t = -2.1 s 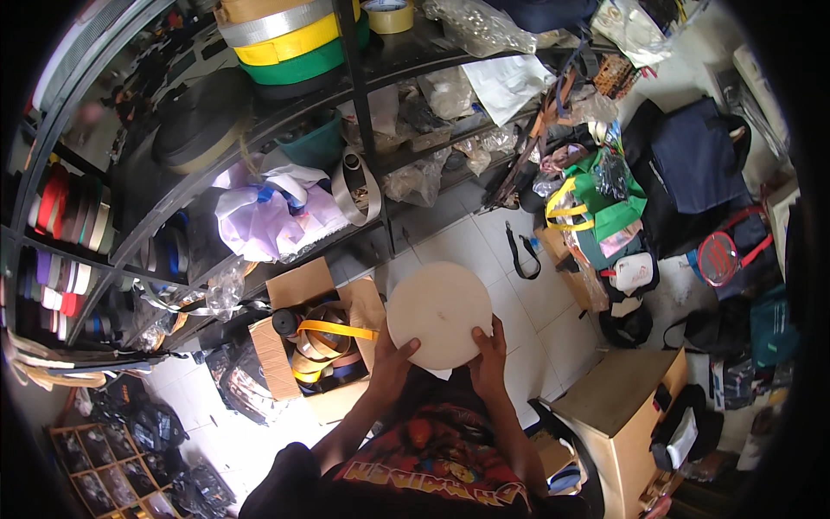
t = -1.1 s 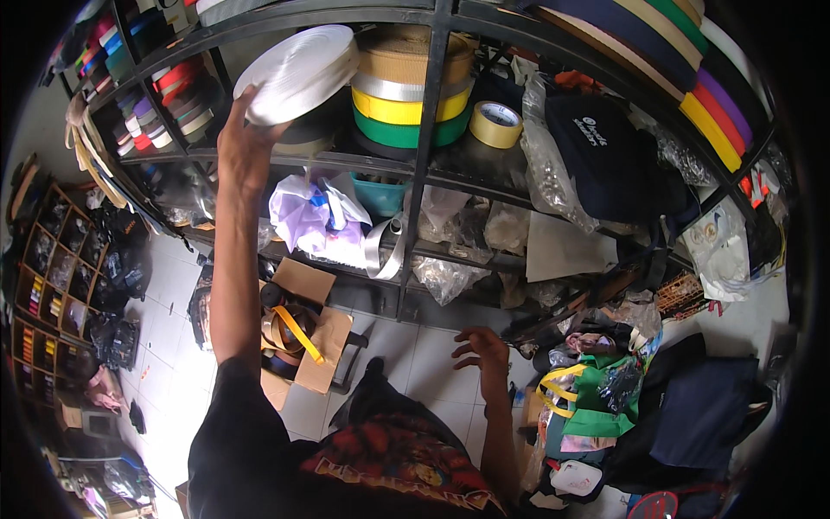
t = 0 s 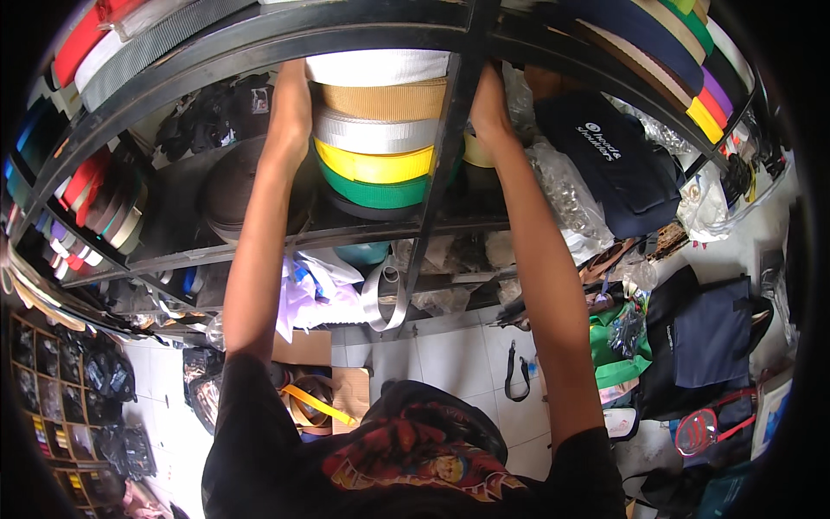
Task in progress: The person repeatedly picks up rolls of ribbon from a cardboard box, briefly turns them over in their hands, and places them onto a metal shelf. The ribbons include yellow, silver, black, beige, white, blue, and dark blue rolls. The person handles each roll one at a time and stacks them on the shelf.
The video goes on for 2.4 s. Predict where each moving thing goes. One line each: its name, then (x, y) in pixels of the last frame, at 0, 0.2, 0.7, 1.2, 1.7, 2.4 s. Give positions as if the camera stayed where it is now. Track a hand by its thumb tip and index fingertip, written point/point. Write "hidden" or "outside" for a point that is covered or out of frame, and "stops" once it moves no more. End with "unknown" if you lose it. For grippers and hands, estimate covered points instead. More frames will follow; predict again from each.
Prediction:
white ribbon roll: (377, 66) (388, 69) (377, 71) (375, 66) (352, 77) hidden
left hand: (297, 36)/(312, 42) (310, 38)/(322, 48) (279, 45)/(300, 31) (287, 46)/(298, 35) (336, 233)/(331, 195) outside
right hand: (473, 48)/(461, 40) (485, 47)/(453, 40) (462, 48)/(457, 42) (445, 62)/(450, 56) (478, 277)/(492, 261) outside

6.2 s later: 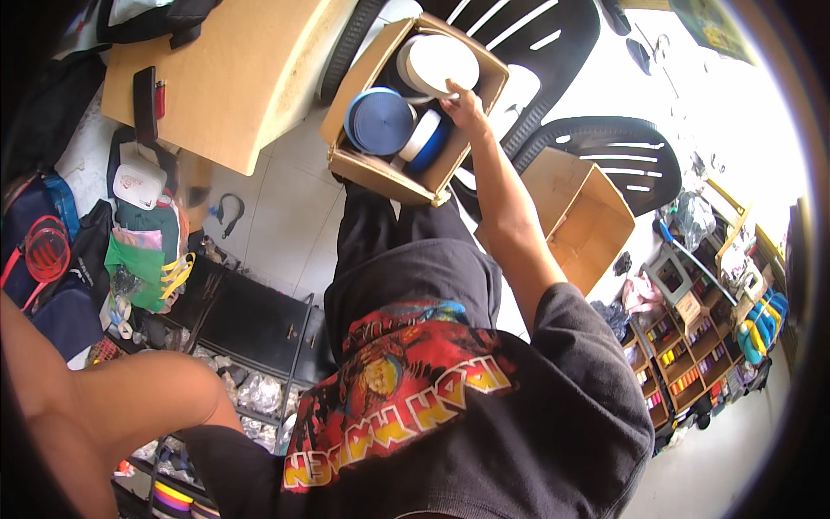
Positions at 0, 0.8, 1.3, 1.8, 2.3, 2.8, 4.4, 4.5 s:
beige ribbon roll: (444, 65) (315, 358) (275, 447) (258, 461) (235, 449) (260, 466) (304, 493) (304, 492)
right hand: (447, 84)/(449, 80) (424, 234)/(422, 204) (295, 389)/(274, 379) (249, 415)/(235, 410) (214, 402)/(211, 391) (239, 426)/(238, 416) (296, 417)/(294, 411) (295, 414)/(294, 408)

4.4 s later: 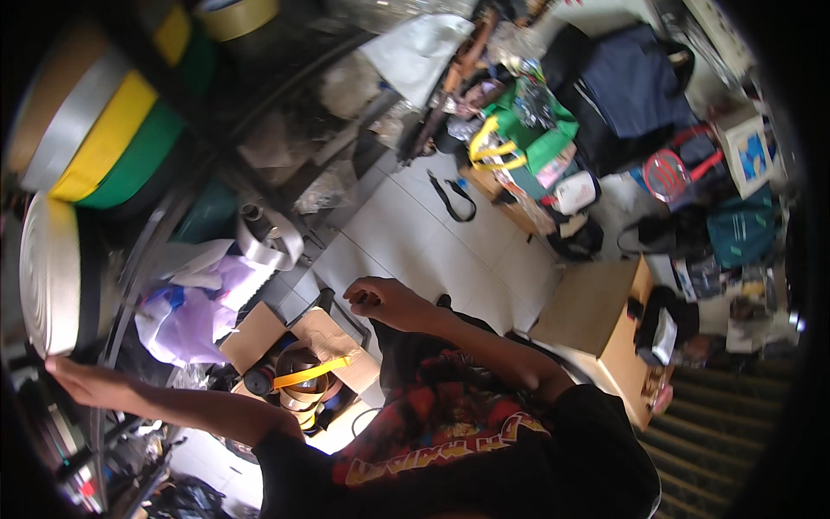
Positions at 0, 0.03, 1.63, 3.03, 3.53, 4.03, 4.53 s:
silver ribbon roll: (569, 408) (569, 408) (569, 408) (563, 407) (565, 415) (583, 438) (592, 450)
left hand: (49, 363)/(48, 349) (49, 365)/(48, 351) (542, 404)/(536, 398) (559, 399)/(561, 387) (561, 402)/(562, 392) (576, 421)/(577, 417) (593, 433)/(593, 426)
right hand: (353, 310)/(349, 298) (362, 311)/(358, 299) (519, 426)/(511, 423) (553, 408)/(548, 416) (557, 420)/(549, 423) (575, 439)/(571, 446) (578, 450)/(573, 445)

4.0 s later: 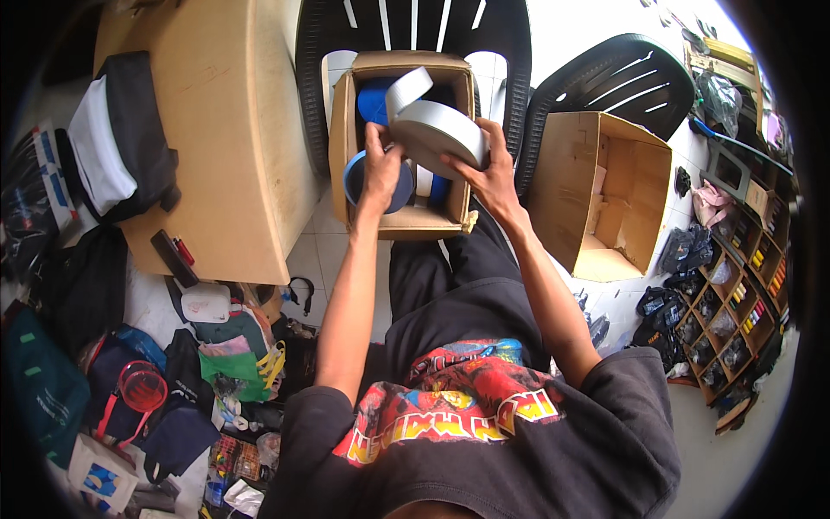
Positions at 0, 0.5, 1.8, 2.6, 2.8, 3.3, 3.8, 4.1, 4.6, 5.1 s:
silver ribbon roll: (438, 138) (442, 366) (429, 462) (411, 490) (415, 488) (439, 491) (461, 498) outside outside outside
left hand: (403, 142)/(393, 135) (409, 292)/(392, 269) (408, 437)/(398, 434) (404, 470)/(402, 466) (412, 468)/(411, 464) (440, 473)/(440, 468) (464, 481)/(460, 475) (463, 518)/(462, 510) outside outside
right hand: (447, 158)/(473, 125) (468, 268)/(462, 232) (404, 419)/(399, 409) (388, 459)/(387, 454) (391, 461)/(393, 454) (429, 471)/(413, 468) (461, 470)/(436, 483) (453, 504)/outside outside outside

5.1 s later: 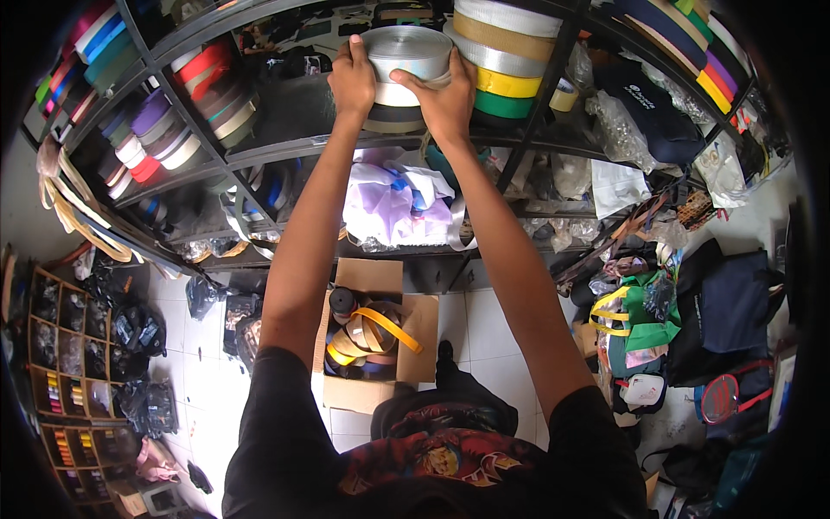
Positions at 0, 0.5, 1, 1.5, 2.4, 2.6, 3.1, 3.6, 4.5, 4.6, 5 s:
beige ribbon roll: (398, 95) (398, 95) (406, 90) (396, 87) (404, 81) (407, 81) (400, 74) stops
silver ribbon roll: (405, 53) (401, 54) (399, 56) (394, 51) (394, 45) (394, 43) (386, 42) (394, 46) stops
left hand: (357, 35)/(355, 44) (397, 54)/(348, 42) (386, 53)/(341, 49) (364, 49)/(342, 40) (369, 51)/(338, 43) (391, 63)/(339, 45) (396, 66)/(339, 46) (401, 102)/(356, 73) (441, 334)/(440, 323) (445, 373)/(447, 362) (387, 419)/(384, 413)
right hand: (389, 80)/(456, 52) (395, 103)/(457, 51) (391, 102)/(457, 53) (387, 102)/(448, 56) (388, 115)/(445, 53) (388, 114)/(444, 54) (386, 103)/(440, 52) (467, 320)/(472, 313) (475, 463)/(476, 459) (470, 469)/(469, 466) (438, 495)/(437, 495)

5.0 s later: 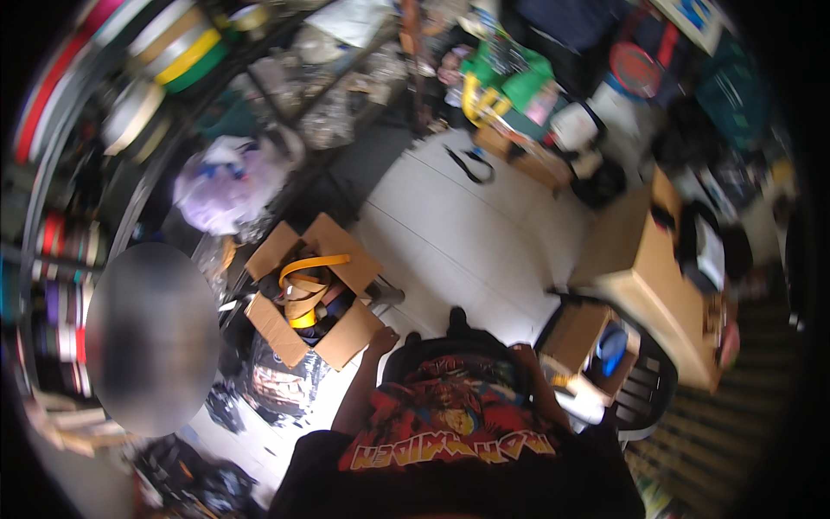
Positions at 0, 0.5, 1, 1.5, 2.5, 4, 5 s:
bright blue ribbon roll: (611, 366) (611, 366) (611, 366) (611, 366) (611, 366) (604, 347) (644, 349)
left hand: (396, 339)/(391, 339) (375, 364)/(370, 363) (419, 315)/(414, 316) (487, 341)/(484, 335) (523, 226)/(518, 224) (600, 339)/(600, 328) (639, 335)/(640, 324)
right hand: (504, 349)/(505, 351) (484, 418)/(481, 420) (478, 430)/(476, 431) (492, 422)/(483, 417) (541, 370)/(537, 372) (594, 357)/(590, 371) (633, 370)/(630, 370)

